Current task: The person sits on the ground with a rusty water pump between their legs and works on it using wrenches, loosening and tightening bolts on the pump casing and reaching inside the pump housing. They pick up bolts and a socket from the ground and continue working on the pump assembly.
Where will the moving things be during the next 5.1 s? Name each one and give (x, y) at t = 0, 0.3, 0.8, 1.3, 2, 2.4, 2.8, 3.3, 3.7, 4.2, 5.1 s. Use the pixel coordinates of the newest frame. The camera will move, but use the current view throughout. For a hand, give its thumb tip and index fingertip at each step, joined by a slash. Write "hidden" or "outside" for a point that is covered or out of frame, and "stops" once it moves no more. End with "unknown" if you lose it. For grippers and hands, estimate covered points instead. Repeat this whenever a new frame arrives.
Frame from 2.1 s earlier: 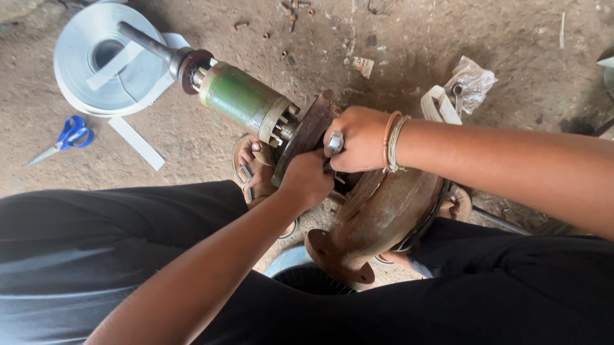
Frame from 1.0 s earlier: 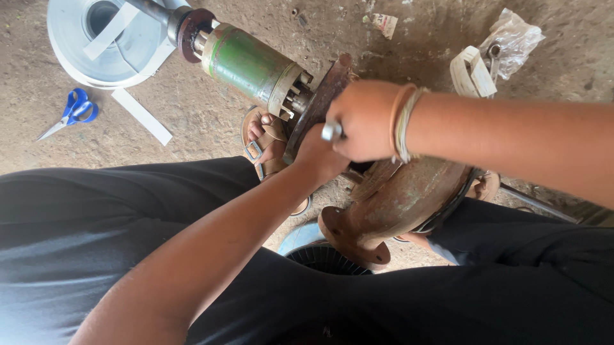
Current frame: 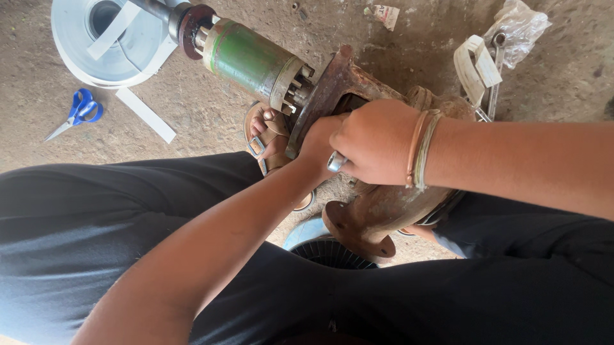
silver offset ring wrench: (339, 160) (388, 68) (390, 72) (390, 76) (329, 141) (331, 138) (340, 128) (386, 71) (390, 69) (379, 74) (375, 74)
left hand: (360, 146)/(358, 135) (353, 135)/(351, 128) (359, 128)/(350, 128) (351, 131)/(347, 124) (350, 138)/(343, 124) (353, 140)/(346, 119) (351, 139)/(344, 129) (359, 128)/(349, 127) (354, 130)/(348, 129) (349, 135)/(344, 131) (350, 131)/(340, 129)
right hand: (344, 160)/(361, 148) (375, 69)/(386, 66) (383, 65)/(390, 69) (374, 83)/(378, 86) (338, 156)/(318, 146) (336, 159)/(322, 142) (344, 143)/(351, 129) (377, 63)/(386, 63) (381, 61)/(387, 65) (372, 72)/(374, 79) (371, 68)/(376, 73)

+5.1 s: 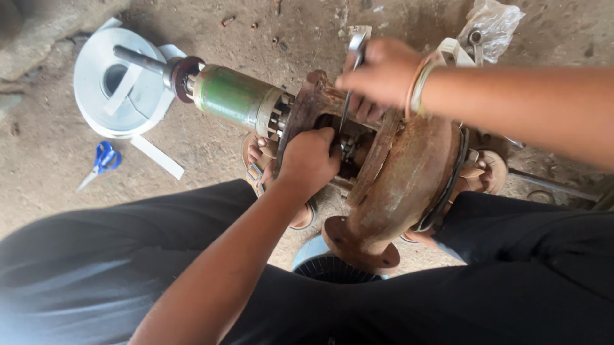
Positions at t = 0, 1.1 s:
silver offset ring wrench: (349, 91) (322, 130)
right hand: (343, 87)/(350, 89) (323, 140)/(342, 135)

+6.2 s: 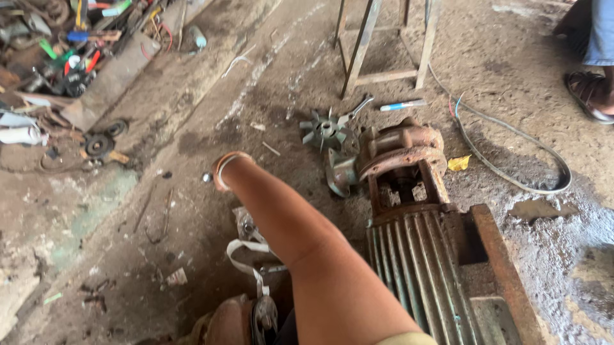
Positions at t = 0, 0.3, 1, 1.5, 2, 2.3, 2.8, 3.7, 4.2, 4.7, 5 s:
silver offset ring wrench: (208, 178) (224, 179) (234, 184) (254, 189) (264, 189) (268, 190) (263, 186) (270, 189) (271, 198) (274, 195) (276, 197)
left hand: (203, 336)/(204, 337) outside outside outside outside outside outside outside outside outside outside
right hand: (227, 187)/(231, 184) (243, 190)/(246, 188) (252, 195)/(255, 194) (250, 197)/(256, 195) (250, 196)/(261, 192) (254, 193)/(263, 192) (252, 191)/(256, 191) (262, 192)/(262, 195) (259, 202)/(265, 203) (267, 199)/(266, 201) (268, 200)/(267, 204)

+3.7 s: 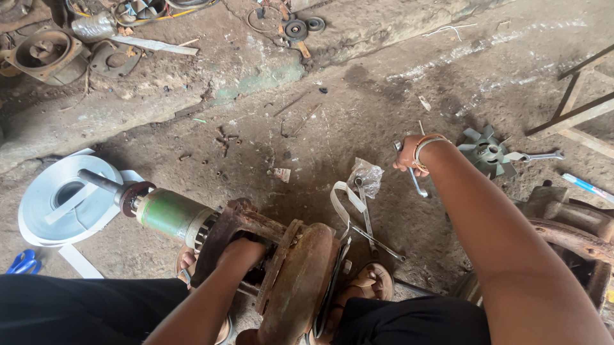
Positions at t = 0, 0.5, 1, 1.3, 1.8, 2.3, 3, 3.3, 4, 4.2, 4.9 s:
silver offset ring wrench: (411, 171) (405, 177) (409, 177) (409, 180) (409, 177) (400, 181) (395, 178) (383, 171) (368, 174) (374, 172) (377, 165)
left hand: (259, 248)/(251, 252) (258, 247)/(256, 256) (255, 253)/(257, 263) (256, 253)/(248, 253) (259, 240)/(253, 245) (254, 246)/(257, 256) (257, 250)/(250, 249) (256, 244)/(246, 245) (258, 248)/(259, 262) (258, 250)/(259, 264) (257, 247)/(248, 247)
right hand: (403, 168)/(398, 169) (393, 173)/(395, 177) (401, 175)/(396, 176) (402, 178)/(395, 179) (401, 178)/(396, 179) (388, 180)/(390, 183) (386, 176)/(382, 177) (375, 171)/(371, 173) (361, 175)/(358, 175) (367, 172)/(363, 173) (370, 166)/(364, 167)

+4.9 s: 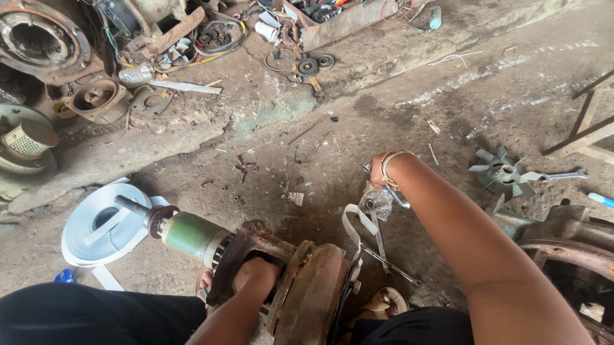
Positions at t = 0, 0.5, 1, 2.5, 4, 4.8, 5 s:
silver offset ring wrench: (387, 188) (387, 195) (388, 198) (329, 173) (227, 288) (243, 265) (260, 239)
left hand: (272, 269)/(264, 269) (269, 271)/(271, 285) (270, 270)/(265, 272) (275, 279)/(265, 279) (279, 286)/(278, 274) (280, 286)/(278, 290) (280, 283)/(275, 295)
right hand: (379, 189)/(374, 190) (380, 199)/(374, 199) (380, 199)/(376, 201) (318, 197)/(335, 188) (228, 301)/(243, 287) (237, 281)/(260, 276) (246, 264)/(259, 262)

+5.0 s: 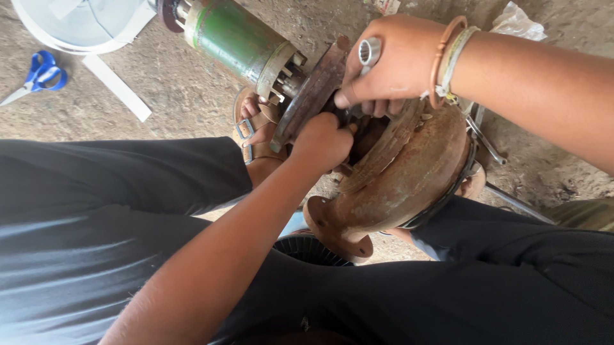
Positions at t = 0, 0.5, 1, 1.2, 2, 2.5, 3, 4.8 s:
silver offset ring wrench: (365, 65) (327, 109) (351, 100) (384, 68) (381, 62) (304, 148) (273, 151) (290, 158)
left hand: (352, 128)/(338, 138) (337, 135)/(338, 130) (343, 132)/(339, 128) (344, 132)/(335, 133) (339, 122)/(332, 123) (338, 139)/(332, 131) (333, 152)/(334, 130) (257, 162)/(251, 145)
right hand: (337, 102)/(352, 101) (330, 136)/(344, 118) (347, 123)/(356, 115) (373, 69)/(372, 71) (365, 58)/(367, 65) (321, 158)/(326, 148) (303, 167)/(312, 146) (296, 178)/(308, 158)

